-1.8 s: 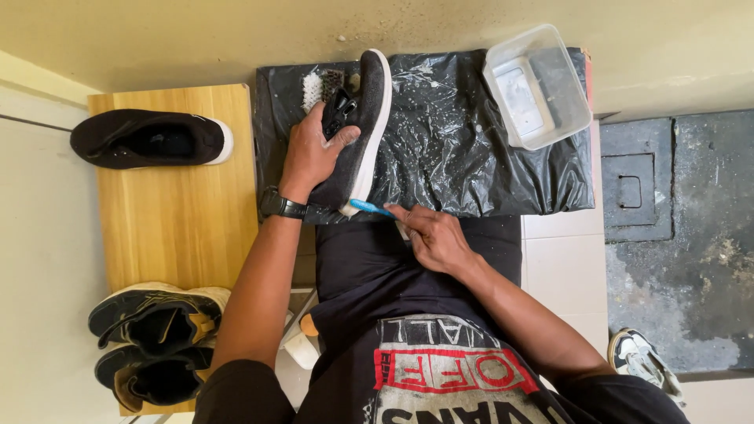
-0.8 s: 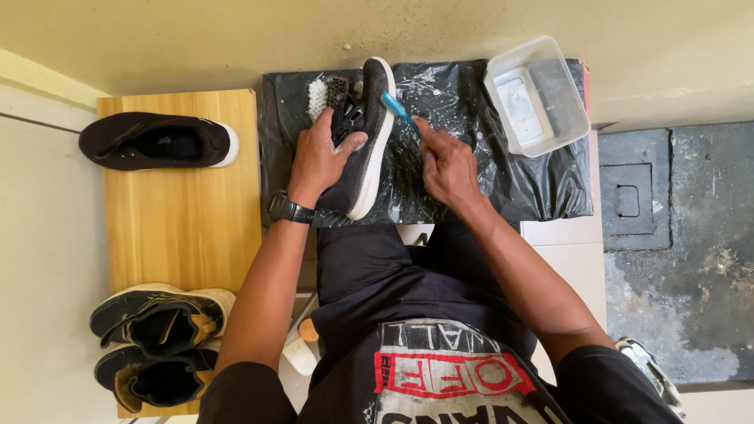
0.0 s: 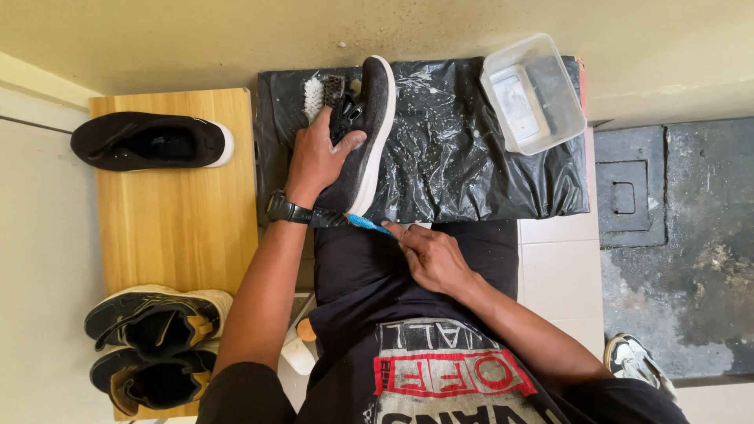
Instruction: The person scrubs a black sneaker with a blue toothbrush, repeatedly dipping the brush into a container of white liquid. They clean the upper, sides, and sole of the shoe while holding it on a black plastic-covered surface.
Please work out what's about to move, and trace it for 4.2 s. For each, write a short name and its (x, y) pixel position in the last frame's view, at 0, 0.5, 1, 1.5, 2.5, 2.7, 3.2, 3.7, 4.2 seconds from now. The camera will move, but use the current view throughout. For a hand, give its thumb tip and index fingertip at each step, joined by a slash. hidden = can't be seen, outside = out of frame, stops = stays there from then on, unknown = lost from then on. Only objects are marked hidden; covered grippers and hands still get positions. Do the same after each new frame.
blue toothbrush: (377, 228) (399, 151) (400, 78) (406, 120) (411, 85) (400, 64) (410, 80) (407, 149) (414, 88)
left hand: (361, 125)/(330, 104) (362, 129)/(330, 106) (360, 130)/(331, 107) (365, 128)/(335, 107) (366, 132)/(336, 107) (367, 130)/(338, 106) (368, 129)/(341, 107) stops
right hand: (405, 245)/(386, 227) (420, 181)/(405, 157) (425, 120)/(407, 99) (424, 163)/(413, 135) (430, 119)/(415, 102) (427, 87)/(410, 72) (434, 112)/(423, 91) (428, 188)/(414, 162) (438, 126)/(424, 96)

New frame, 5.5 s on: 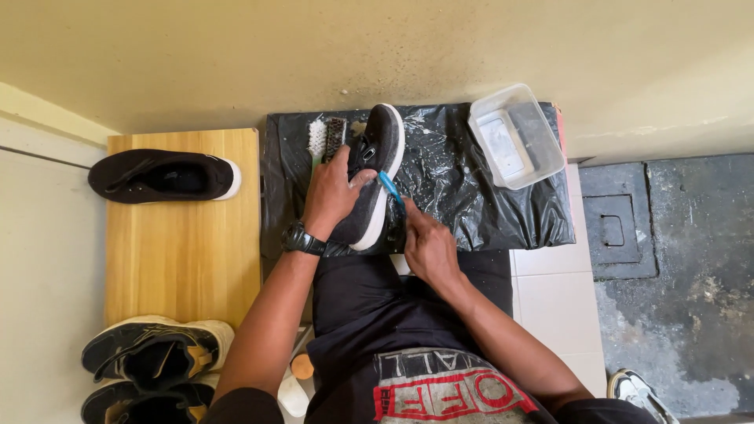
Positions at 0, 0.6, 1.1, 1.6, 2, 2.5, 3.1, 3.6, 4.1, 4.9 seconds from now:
blue toothbrush: (395, 193) (411, 140) (394, 106) (406, 168) (390, 220) (398, 174) (391, 108) (401, 168) (389, 230) (393, 197)
right hand: (415, 226)/(404, 198) (426, 177)/(414, 151) (421, 128)/(406, 111) (425, 200)/(413, 171) (408, 246)/(396, 223) (414, 203)/(406, 175) (417, 131)/(401, 111) (418, 201)/(409, 173) (399, 251)/(392, 230) (400, 224)/(395, 202)

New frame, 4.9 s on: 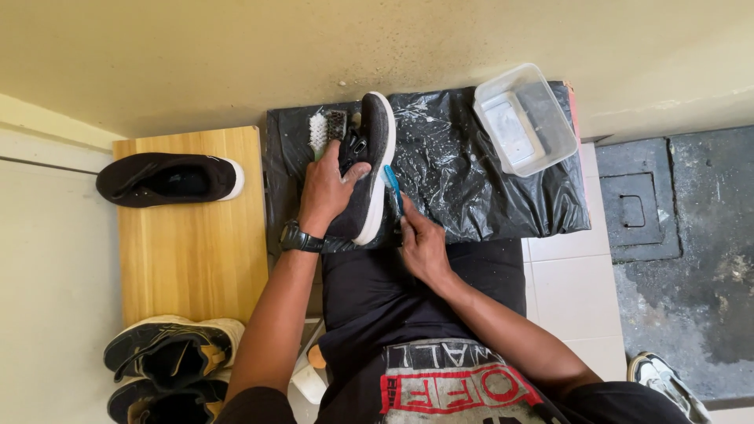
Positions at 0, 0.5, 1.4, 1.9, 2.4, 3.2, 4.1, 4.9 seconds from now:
black sneaker with white sole: (365, 167) (365, 169) (366, 169) (368, 169) (370, 169) (365, 174) (378, 153) (379, 152)
blue toothbrush: (396, 191) (399, 125) (403, 142) (388, 228) (391, 232) (522, 127) (481, 159) (424, 207)
left hand: (368, 160)/(339, 141) (367, 162)/(339, 143) (366, 162)/(335, 142) (367, 159)/(339, 142) (371, 157)/(343, 139) (359, 162)/(338, 123) (382, 153)/(379, 132) (397, 170)/(390, 127)
right hand: (404, 218)/(398, 196) (413, 160)/(406, 130) (428, 176)/(411, 158) (413, 255)/(399, 229) (419, 257)/(403, 228) (539, 152)/(537, 128) (502, 203)/(493, 168) (428, 251)/(429, 215)

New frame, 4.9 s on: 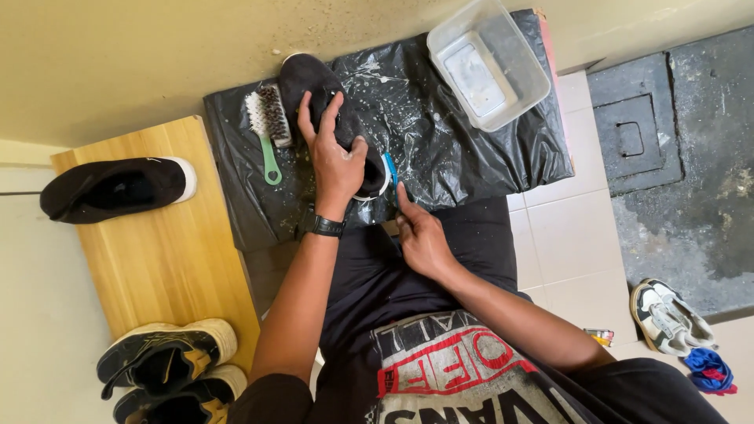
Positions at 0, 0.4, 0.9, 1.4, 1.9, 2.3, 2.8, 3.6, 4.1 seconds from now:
black sneaker with white sole: (333, 124) (332, 126) (339, 154) (332, 148) (340, 136) (338, 139) (336, 143) (333, 146) (332, 151)
blue toothbrush: (395, 177) (402, 153) (418, 209) (418, 197) (424, 190) (402, 157) (420, 166) (388, 144) (424, 194)
left hand: (357, 141)/(340, 93) (347, 144)/(319, 96) (336, 157)/(293, 120) (354, 163)/(325, 138) (386, 167)/(349, 122) (376, 174)/(343, 124) (373, 177)/(331, 133) (372, 184)/(331, 147) (368, 193)/(325, 159)
right hand: (404, 222)/(401, 184) (412, 200)/(407, 162) (437, 249)/(430, 223) (435, 232)/(428, 207) (438, 228)/(433, 199) (426, 194)/(411, 167) (442, 211)/(429, 181) (421, 179)/(399, 158) (439, 238)/(431, 208)

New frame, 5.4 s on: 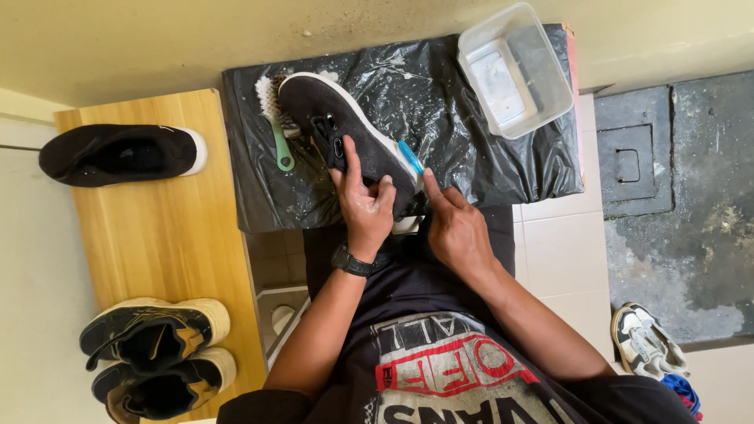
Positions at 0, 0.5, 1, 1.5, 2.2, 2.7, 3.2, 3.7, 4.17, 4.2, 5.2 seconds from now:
blue toothbrush: (415, 163) (421, 180) (436, 201) (421, 156) (430, 197) (436, 183) (425, 186) (420, 209) (409, 211) (409, 212) (418, 194)
left hand: (387, 184)/(349, 144) (390, 181)/(351, 139) (390, 180)/(353, 137) (391, 177)/(354, 133) (393, 163)/(348, 114) (387, 163)/(344, 118) (387, 164)/(345, 117) (388, 161)/(346, 116) stops
right hand: (444, 205)/(427, 173) (443, 220)/(432, 190) (451, 235)/(443, 211) (438, 197)/(431, 168) (433, 236)/(436, 206) (434, 224)/(441, 193) (420, 225)/(429, 194) (413, 234)/(403, 226) (400, 223)/(393, 222) (400, 222)/(393, 222) (410, 203)/(404, 201)

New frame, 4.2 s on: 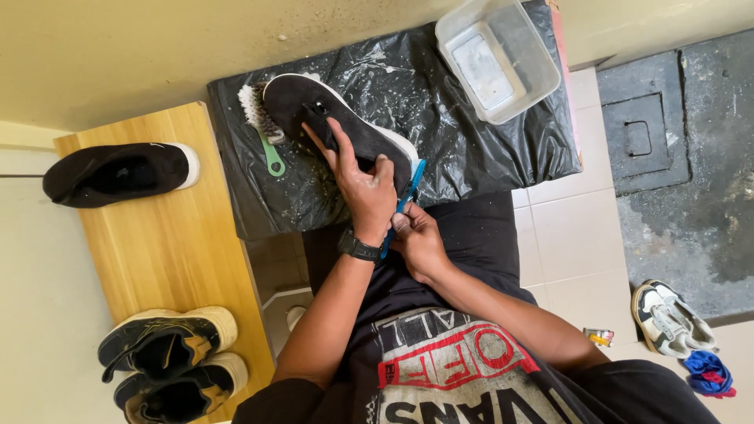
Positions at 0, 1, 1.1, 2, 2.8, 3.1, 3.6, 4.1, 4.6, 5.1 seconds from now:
black sneaker with white sole: (338, 133) (339, 134) (340, 134) (339, 137) (339, 140) (343, 143) (374, 149) (374, 133) (373, 132) (360, 127)
blue toothbrush: (404, 205) (410, 186) (412, 187) (418, 183) (420, 175) (441, 168) (438, 176) (416, 169) (495, 83) (491, 46)
left hand: (375, 159)/(327, 116) (379, 159)/(331, 115) (378, 157)/(329, 112) (378, 168)/(326, 127) (377, 175)/(325, 137) (364, 186)/(311, 147) (359, 192)/(335, 134) (330, 182)/(332, 156) (384, 189)/(326, 159) (372, 186)/(297, 157)
right hand: (396, 216)/(389, 217) (403, 196)/(397, 195) (404, 196)/(399, 195) (416, 192)/(405, 195) (424, 192)/(412, 196) (443, 190)/(428, 189) (409, 204)/(417, 200) (388, 194)/(396, 191) (507, 127)/(507, 95) (517, 80)/(502, 68)

